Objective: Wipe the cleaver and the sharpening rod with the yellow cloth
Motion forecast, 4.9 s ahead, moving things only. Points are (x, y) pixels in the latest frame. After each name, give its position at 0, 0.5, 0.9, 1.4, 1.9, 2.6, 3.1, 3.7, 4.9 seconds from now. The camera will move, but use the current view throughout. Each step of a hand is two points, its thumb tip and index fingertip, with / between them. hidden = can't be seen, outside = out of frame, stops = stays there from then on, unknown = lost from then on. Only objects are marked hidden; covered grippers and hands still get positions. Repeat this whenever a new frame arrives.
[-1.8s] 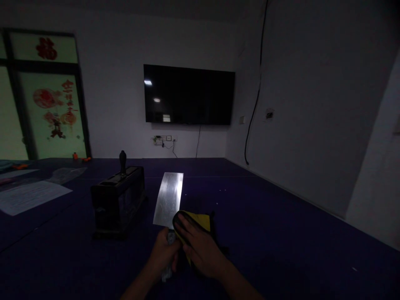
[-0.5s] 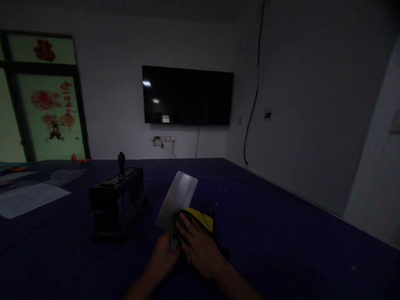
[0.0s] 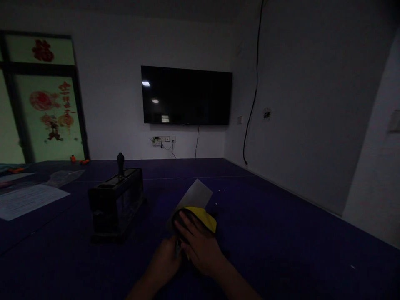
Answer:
steel cleaver: (185, 211) (194, 217) (200, 231) (186, 215) (176, 205) (176, 202) (174, 200) (177, 200) (126, 149)
yellow cloth: (200, 220) (214, 212) (211, 196) (196, 238) (191, 245) (181, 252) (179, 253) (179, 255) (176, 251)
right hand: (182, 244)/(174, 222) (211, 215)/(220, 196) (210, 222)/(205, 213) (199, 219)/(191, 212) (203, 213)/(191, 222) (185, 246)/(180, 251) (184, 248)/(181, 253) (181, 250)/(176, 251) (180, 253)/(178, 259)

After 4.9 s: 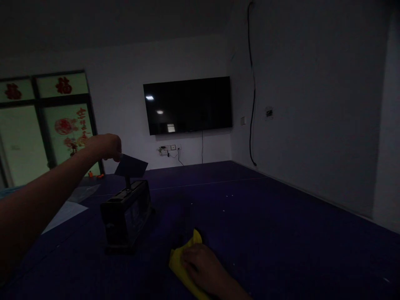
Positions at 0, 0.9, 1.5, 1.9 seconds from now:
steel cleaver: (129, 165) (132, 168) (131, 175) (131, 173)
left hand: (119, 159)/(117, 155) (121, 158)/(120, 156) (122, 164)/(120, 159) (132, 157)/(127, 153)

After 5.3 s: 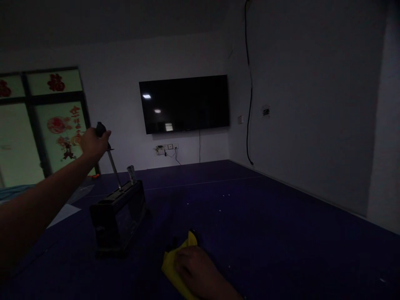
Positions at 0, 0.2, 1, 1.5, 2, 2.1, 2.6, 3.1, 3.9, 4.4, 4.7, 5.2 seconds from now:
yellow cloth: (174, 266) (176, 266) (185, 267) (190, 251) (198, 241) (197, 241) (194, 235) (195, 235) (196, 235) (198, 236) (199, 236) (201, 237)
black-handled sharpening rod: (111, 161) (112, 148) (179, 218) (197, 229) (203, 224) (203, 225) (200, 225) (201, 224) (202, 223) (203, 225) (204, 225) (204, 229)
left hand: (110, 132)/(104, 135) (107, 124)/(92, 122) (153, 228)/(152, 229) (167, 235)/(167, 234) (184, 239)/(187, 230) (186, 241)/(188, 235) (192, 248)/(191, 257) unknown

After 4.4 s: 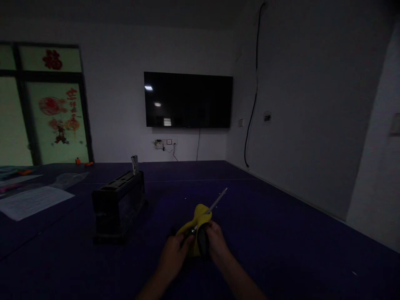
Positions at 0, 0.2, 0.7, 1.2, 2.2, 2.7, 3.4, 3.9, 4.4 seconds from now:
yellow cloth: (198, 227) (199, 227) (200, 228) (202, 228) (217, 225) (220, 224) (202, 229) (199, 232) (198, 232)
black-handled sharpening rod: (203, 217) (204, 218) (203, 222) (204, 223) (208, 230) (209, 230) (201, 225) (200, 223) (198, 224)
left hand: (192, 235)/(189, 251) (192, 236)/(189, 251) (191, 238)/(186, 247) (191, 238)/(186, 246) (193, 243)/(187, 252) (194, 241)/(187, 258) (192, 234)/(187, 257) (191, 232)/(189, 255) (188, 231)/(190, 257)

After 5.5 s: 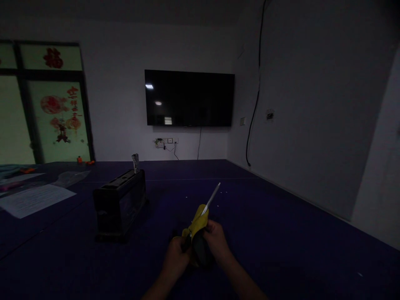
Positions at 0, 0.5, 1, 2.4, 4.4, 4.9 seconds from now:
yellow cloth: (198, 231) (198, 233) (198, 233) (199, 233) (218, 221) hidden
left hand: (197, 246)/(195, 250) (200, 248)/(195, 255) (199, 245)/(194, 255) (202, 248)/(195, 260) (178, 242)/(178, 244) (179, 242)/(179, 246)
right hand: (195, 230)/(195, 228) (196, 237)/(194, 225) (196, 236)/(194, 229) (195, 236)/(194, 225) (232, 209)/(225, 208) unknown

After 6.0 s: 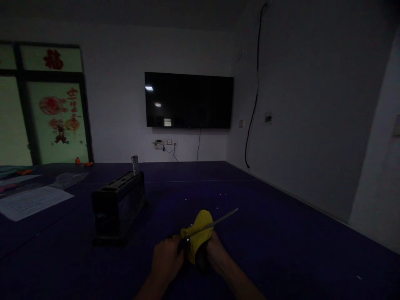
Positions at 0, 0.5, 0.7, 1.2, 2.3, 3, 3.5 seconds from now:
yellow cloth: (199, 237) (200, 237) (200, 237) (201, 237) (200, 235) (195, 240) (189, 242)
black-handled sharpening rod: (204, 229) (205, 229) (204, 228) (205, 229) (196, 217) (189, 211) (168, 206)
left hand: (180, 248)/(183, 246) (179, 249)/(182, 247) (180, 248)/(183, 247) (180, 248)/(183, 247) (185, 240)/(187, 250) (188, 233)/(186, 244) (176, 225)/(174, 237)
right hand: (192, 231)/(191, 230) (192, 233)/(192, 229) (192, 234)/(193, 229) (191, 238)/(193, 232) (193, 235)/(192, 227) (193, 241)/(190, 237) (194, 251)/(190, 248)

